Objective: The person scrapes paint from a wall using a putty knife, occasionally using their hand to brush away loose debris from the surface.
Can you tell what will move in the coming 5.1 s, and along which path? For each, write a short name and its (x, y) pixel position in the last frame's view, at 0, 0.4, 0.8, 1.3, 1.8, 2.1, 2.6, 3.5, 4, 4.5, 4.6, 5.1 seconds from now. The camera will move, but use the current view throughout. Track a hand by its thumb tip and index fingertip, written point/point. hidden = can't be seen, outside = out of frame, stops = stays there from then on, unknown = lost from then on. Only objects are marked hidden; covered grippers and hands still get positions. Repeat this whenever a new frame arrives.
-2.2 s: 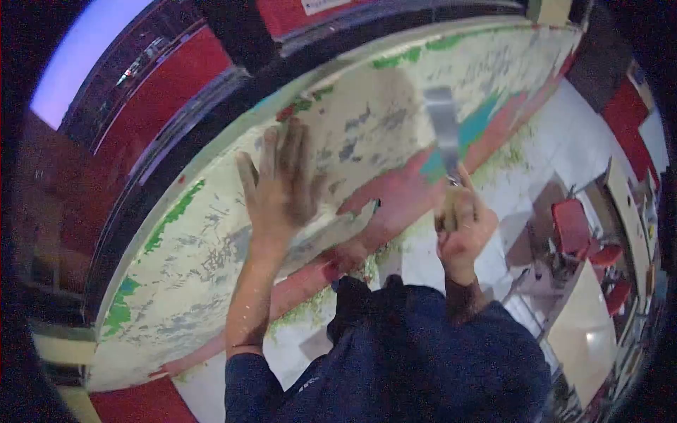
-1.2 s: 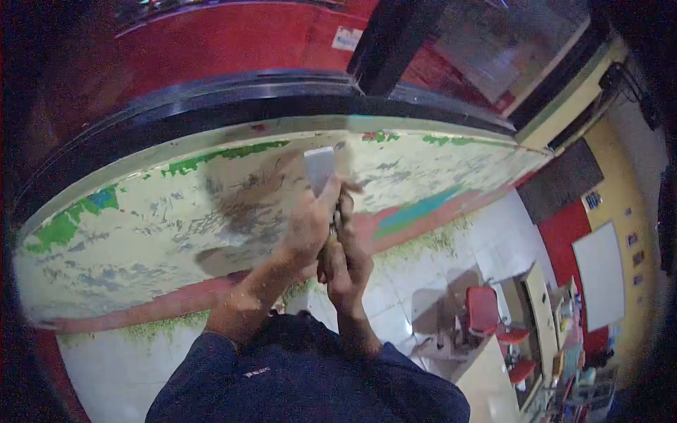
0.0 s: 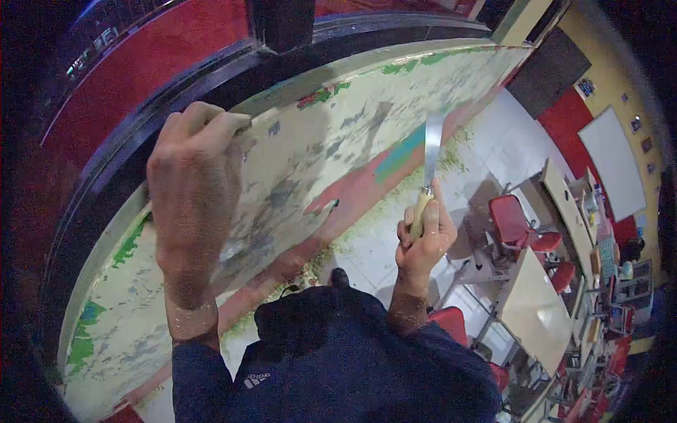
metal putty knife with pale handle: (429, 178) (411, 188) (404, 178) (402, 160) (469, 165) (384, 187) (251, 225) (256, 238) (255, 237) (255, 236) (246, 228) (249, 227)
left hand: (231, 139)/(237, 121) (229, 130)/(230, 122) (199, 89)/(192, 94) (265, 206)/(252, 164) (309, 202)/(292, 173) (321, 202)/(309, 184) (203, 192)/(237, 208) (207, 208)/(244, 226) (236, 193)/(250, 235) (231, 182)/(244, 226) (229, 180)/(243, 225) (222, 176)/(246, 220)
right hand: (435, 200)/(430, 179) (421, 206)/(414, 191) (417, 196)/(408, 180) (418, 179)/(408, 163) (476, 172)/(472, 156) (396, 208)/(392, 183) (287, 258)/(280, 243) (289, 273)/(279, 260) (290, 282)/(289, 271) (278, 279)/(279, 266) (274, 274)/(277, 262) (276, 272)/(279, 260)

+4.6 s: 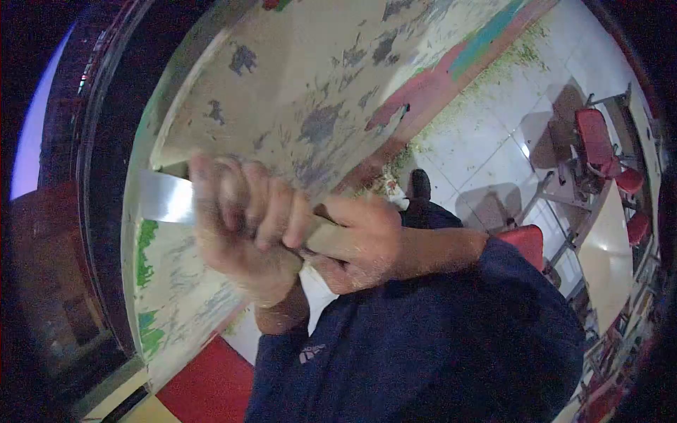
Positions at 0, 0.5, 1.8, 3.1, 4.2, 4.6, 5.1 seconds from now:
metal putty knife with pale handle: (254, 219) (259, 215) (265, 252) (222, 263) (239, 270) (216, 276) (244, 269)
left hand: (200, 172)/(241, 227) (189, 170)/(243, 219) (188, 220)/(236, 252) (162, 230)/(205, 280) (175, 231)/(213, 280) (149, 248)/(189, 290) (178, 243)/(220, 282)
right hand: (314, 257)/(313, 246) (317, 253)/(316, 241) (311, 280)/(305, 276) (284, 290)/(282, 286) (288, 294)/(295, 290) (267, 297)/(267, 295) (289, 290)/(293, 286)

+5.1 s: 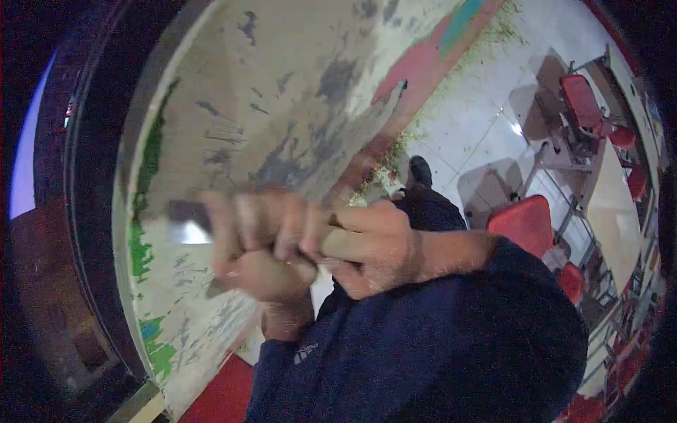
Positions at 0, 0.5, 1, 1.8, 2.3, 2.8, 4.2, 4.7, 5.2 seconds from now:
metal putty knife with pale handle: (270, 235) (260, 265) (217, 282) (249, 277) (249, 287) (226, 291) (229, 299) (246, 291) (215, 293)
left hand: (185, 208)/(242, 250) (176, 232)/(228, 279) (160, 256)/(214, 301) (182, 245)/(225, 291) (170, 257)/(218, 302) (168, 258)/(212, 305) (165, 271)/(205, 312) (183, 260)/(219, 301) (160, 266)/(202, 311)
right hand: (323, 261)/(329, 253) (303, 292)/(310, 283) (288, 307)/(289, 298) (303, 302)/(307, 296) (298, 310)/(305, 303) (286, 312)/(295, 305) (282, 316)/(284, 309) (281, 311)/(288, 305) (278, 318)/(282, 311)

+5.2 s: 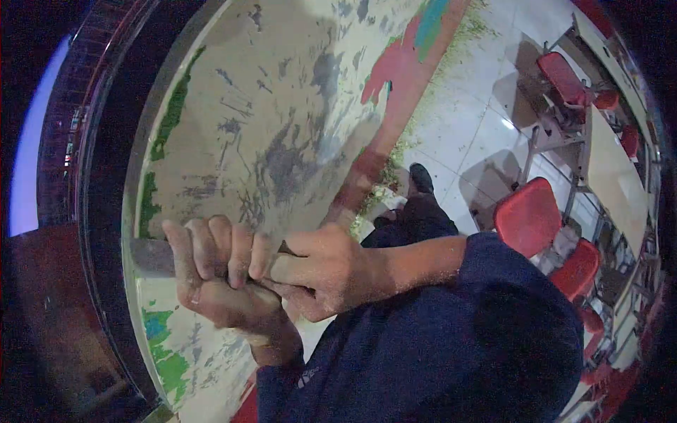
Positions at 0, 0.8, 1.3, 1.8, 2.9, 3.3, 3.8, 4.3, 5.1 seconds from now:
metal putty knife with pale handle: (224, 263) (243, 252) (248, 257) (230, 249) (261, 232) (244, 241) (260, 231) (267, 234) (231, 233)
left hand: (168, 233)/(209, 279) (189, 207)/(224, 257) (189, 214)/(230, 262) (171, 206)/(205, 257) (210, 187)/(244, 234) (171, 221)/(219, 238) (184, 214)/(237, 239) (183, 215)/(235, 238) (161, 216)/(212, 240)
right hand: (292, 296)/(296, 284) (305, 281)/(302, 271) (298, 284)/(306, 276) (299, 279)/(303, 268) (314, 266)/(317, 256) (300, 256)/(312, 256) (312, 263)/(321, 257) (314, 256)/(329, 256) (298, 255)/(309, 256)

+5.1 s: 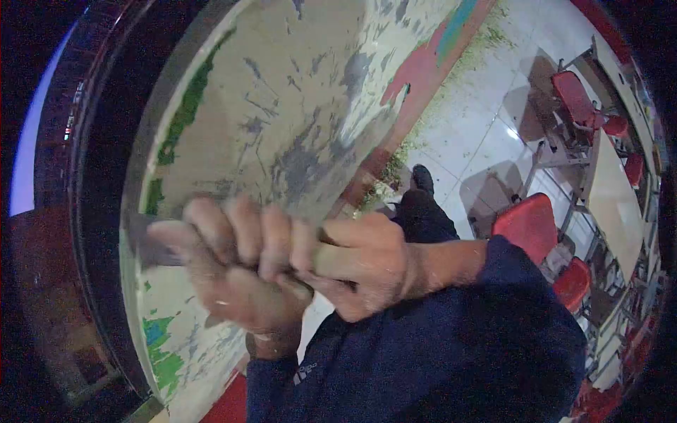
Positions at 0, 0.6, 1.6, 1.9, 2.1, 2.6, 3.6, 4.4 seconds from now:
metal putty knife with pale handle: (250, 252) (494, 134) (561, 121) (554, 128) (507, 158) (261, 304) (249, 306) (237, 314)
left hand: (169, 232)/(231, 265) (262, 208)/(190, 211) (364, 119)/(317, 88) (249, 263)/(261, 254) (320, 298)/(339, 227) (184, 320)/(199, 272) (193, 289)/(238, 320) (163, 300)/(216, 320)
right hand: (317, 274)/(329, 275) (512, 181)/(493, 151) (581, 145)/(558, 128) (569, 146)/(549, 134) (527, 177)/(509, 158) (314, 294)/(283, 282) (307, 313)/(299, 313) (283, 322)/(291, 321)

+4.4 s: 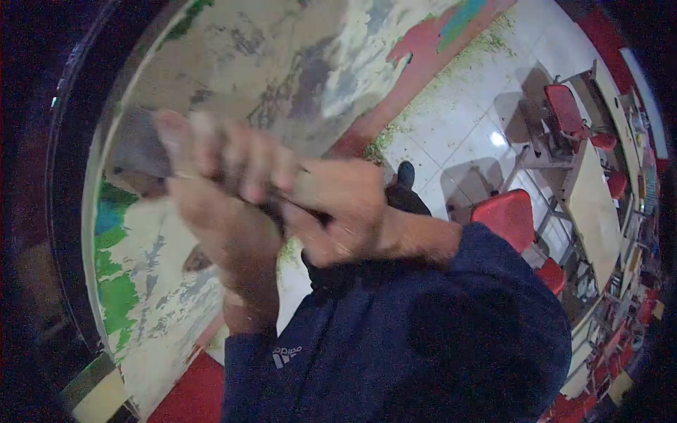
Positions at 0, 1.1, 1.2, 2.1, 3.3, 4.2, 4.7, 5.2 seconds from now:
metal putty knife with pale handle: (227, 169) (226, 179) (225, 182) (215, 204) (201, 201) (186, 195) (224, 177) (258, 63)
left hand: (143, 125)/(200, 161) (141, 147)/(205, 184) (156, 152)/(208, 188) (138, 183)/(193, 206) (131, 181)/(191, 212) (111, 176)/(162, 205) (153, 150)/(212, 181) (164, 203)/(157, 103)
right hand: (277, 207)/(289, 204) (280, 221)/(280, 209) (277, 220)/(277, 209) (259, 234)/(271, 225) (257, 232)/(265, 228) (253, 230)/(256, 220) (278, 213)/(281, 200) (325, 112)/(306, 59)

